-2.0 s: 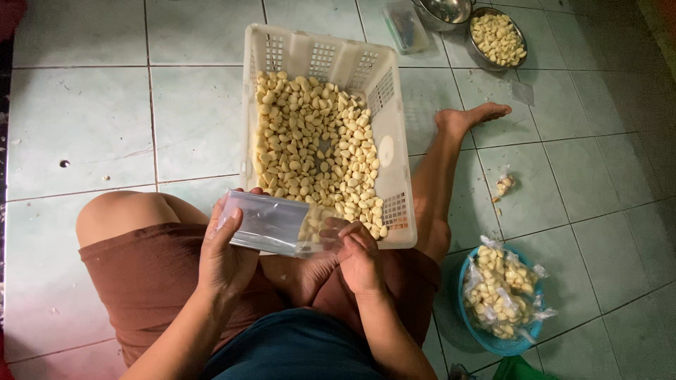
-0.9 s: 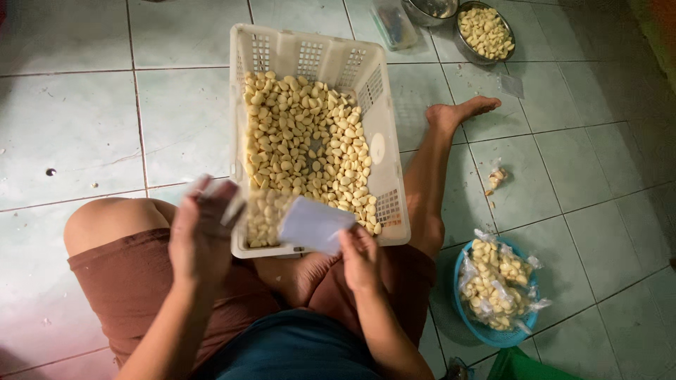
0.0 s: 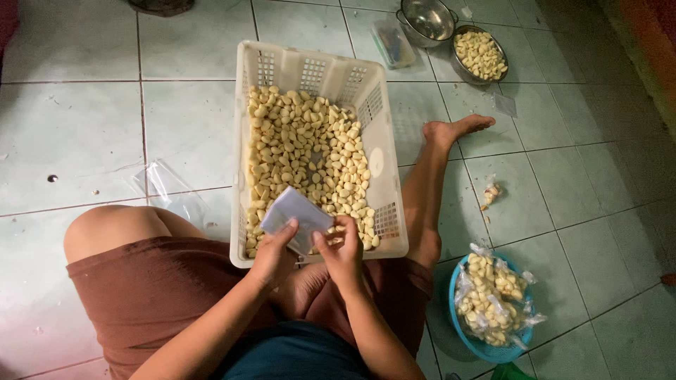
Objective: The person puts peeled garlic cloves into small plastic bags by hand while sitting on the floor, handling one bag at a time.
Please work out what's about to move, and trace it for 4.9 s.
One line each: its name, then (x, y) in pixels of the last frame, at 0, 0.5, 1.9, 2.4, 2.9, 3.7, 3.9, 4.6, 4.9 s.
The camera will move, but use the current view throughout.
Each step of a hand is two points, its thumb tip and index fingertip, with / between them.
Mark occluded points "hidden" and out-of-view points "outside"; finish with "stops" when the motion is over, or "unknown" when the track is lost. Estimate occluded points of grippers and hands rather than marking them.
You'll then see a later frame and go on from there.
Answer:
stack of small plastic bags: (297, 220) (300, 221) (296, 153) stops
white paper label: hidden hidden (250, 118) (147, 180) (163, 182) stops
small clear plastic bag: hidden hidden (340, 225) (346, 222) (340, 260) (337, 257) (328, 264) (317, 274) (309, 302)
left hand: (298, 220)/(299, 213) (308, 230)/(305, 216) (263, 113)/(269, 121) (209, 181)/(191, 162) (299, 287)/(298, 279) (326, 274)/(320, 263) (317, 282)/(322, 256) (329, 288)/(305, 280) (324, 278)/(324, 251)
right hand: (312, 233)/(330, 225) (329, 214)/(329, 214) (365, 234)/(366, 233) (366, 229)/(363, 229) (397, 249)/(407, 246) (362, 271)/(368, 226) (350, 266)/(339, 244) (334, 271)/(345, 275) (331, 274)/(331, 273)

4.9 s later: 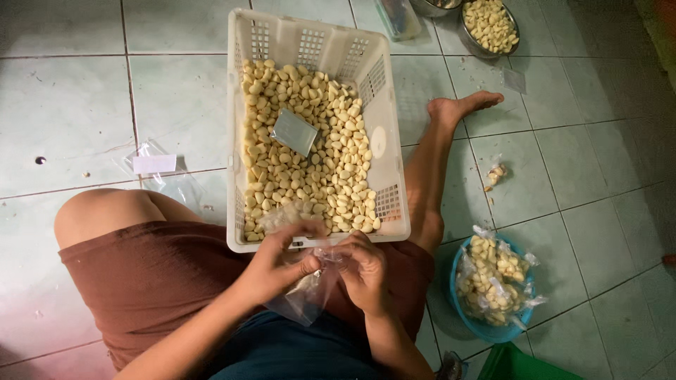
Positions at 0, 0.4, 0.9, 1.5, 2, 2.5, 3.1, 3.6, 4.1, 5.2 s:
small clear plastic bag: (307, 288) (311, 283) (316, 195) (298, 218) (311, 231) (316, 238) (296, 211) (302, 211) (252, 165) (266, 177)
left hand: (323, 264)/(323, 236) (314, 246)/(302, 236) (319, 259)/(310, 263) (309, 252)/(310, 259) (318, 258)/(309, 265) (313, 251)/(312, 255) (305, 244)/(303, 240) (284, 233)/(296, 233) (255, 188)/(257, 186) (265, 169)/(272, 151)
right hand: (331, 259)/(330, 257) (334, 254)/(339, 254) (320, 268)/(335, 274) (315, 249)/(324, 244) (315, 231)/(325, 223) (318, 229)/(321, 220) (308, 229)/(317, 232) (316, 206)/(315, 206) (284, 186)/(287, 157) (273, 191)/(283, 165)

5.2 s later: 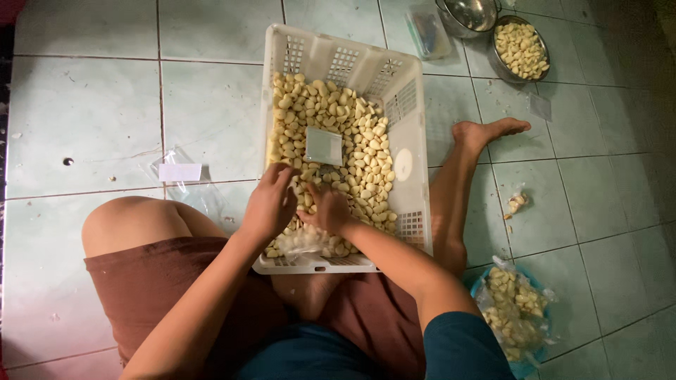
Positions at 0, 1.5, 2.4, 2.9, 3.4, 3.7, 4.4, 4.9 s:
small clear plastic bag: (292, 198) (325, 192) (343, 209) (336, 209) (333, 209) (321, 189) (314, 208) (327, 193)
handful of peeled garlic cloves: hidden (352, 189) (366, 193) (378, 188) (339, 204) (320, 190) hidden hidden
left hand: (291, 191)/(300, 174) (318, 191)/(317, 184) (326, 219)/(336, 217) (321, 221)/(332, 223) (317, 220)/(335, 222) (313, 210)/(321, 207) (303, 215)/(309, 215) (321, 213)/(320, 210)
right hand: (294, 209)/(305, 183) (348, 167)/(346, 181) (350, 199)/(353, 195) (363, 191)/(369, 185) (361, 182)/(341, 193) (351, 189)/(347, 179) (334, 238)/(334, 198) (345, 213)/(342, 201)

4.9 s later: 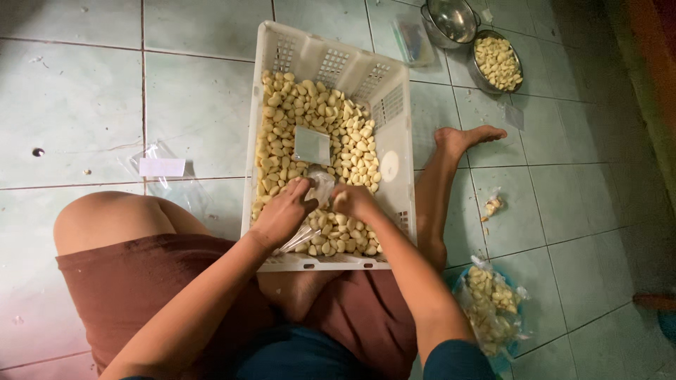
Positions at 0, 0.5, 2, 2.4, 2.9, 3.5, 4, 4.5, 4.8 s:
small clear plastic bag: (319, 193) (315, 207) (314, 187) (306, 191) (303, 210) (302, 207) (305, 204) (302, 201) (300, 202)
small clear plastic bag: (300, 237) (300, 237) (300, 237) (300, 237) (300, 237) (325, 204) (332, 181) stops
handful of peeled garlic cloves: hidden (341, 189) (311, 187) hidden hidden hidden hidden hidden hidden
handful of peeled garlic cloves: hidden hidden hidden hidden hidden (352, 184) (377, 180) (317, 185) (319, 198)
left hand: (312, 213)/(311, 209) (316, 218)/(319, 218) (311, 202)/(315, 201) (306, 205)/(306, 205) (296, 223)/(297, 224) stops
right hand: (335, 213)/(331, 202) (322, 197)/(320, 188) (327, 193)/(325, 175) (304, 234)/(320, 211) (309, 240)/(312, 207) (341, 178)/(343, 170) (375, 161)/(377, 159) (302, 183)/(306, 179) (321, 174)/(323, 174)

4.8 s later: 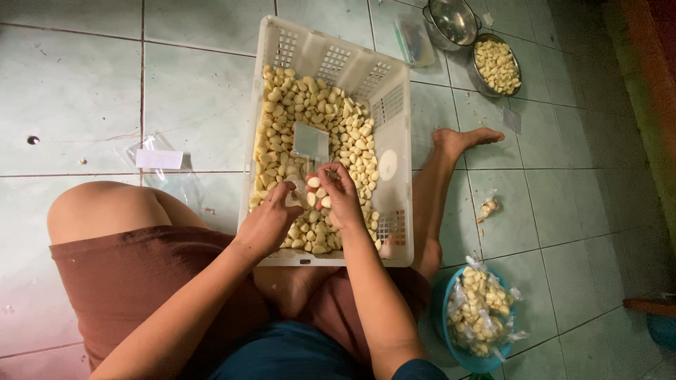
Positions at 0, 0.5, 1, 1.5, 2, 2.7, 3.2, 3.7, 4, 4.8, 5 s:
small clear plastic bag: (297, 197) (300, 197) (310, 194) (302, 196) (300, 197) (301, 197) (303, 198) (329, 199) (350, 205) (280, 334) (359, 280)
handful of peeled garlic cloves: (317, 193) (328, 190) (340, 186) (318, 188) (313, 191) (306, 197) hidden hidden hidden hidden hidden
left hand: (292, 218)/(297, 218) (291, 217)/(302, 218) (290, 218)/(300, 215) (292, 217)/(300, 215) (296, 217)/(297, 217) (300, 215)/(301, 215) (299, 213)/(299, 214) (329, 211)/(326, 200) (342, 239)/(341, 215) (285, 351)/(289, 330) (309, 287)/(311, 297)
right hand: (319, 170)/(321, 169) (307, 196)/(305, 192) (326, 184)/(325, 183) (298, 190)/(301, 183) (306, 194)/(293, 185) (312, 167)/(290, 176) (329, 168)/(302, 172) (303, 209)/(304, 192) (368, 181)/(342, 197) (332, 335)/(338, 339) (336, 305)/(343, 312)

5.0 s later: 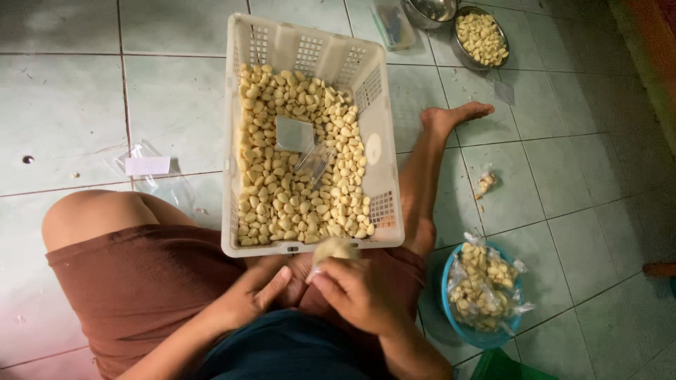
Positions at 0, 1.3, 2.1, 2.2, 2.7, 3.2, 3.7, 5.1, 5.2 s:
small clear plastic bag: (332, 256) (305, 259) (299, 258) (300, 258) (308, 253) (308, 252) (320, 253) (432, 310) (432, 310)
small clear plastic bag: (314, 163) (314, 163) (314, 163) (314, 163) (314, 163) (314, 163) (314, 163) (319, 230) (313, 217)
left hand: (289, 270)/(297, 282) (289, 260)/(294, 253) (298, 257)/(295, 253) (299, 258)/(297, 252) (298, 251)/(306, 242) (294, 243)/(295, 236) (316, 258)/(316, 262) (308, 229)/(305, 209) (292, 224)/(286, 201)
right hand: (309, 282)/(319, 289) (305, 238)/(304, 244) (302, 250)/(296, 243) (302, 248)/(302, 240) (308, 249)/(306, 241) (310, 249)/(303, 248) (327, 253)/(316, 240) (351, 228)/(341, 226) (347, 224)/(346, 229)

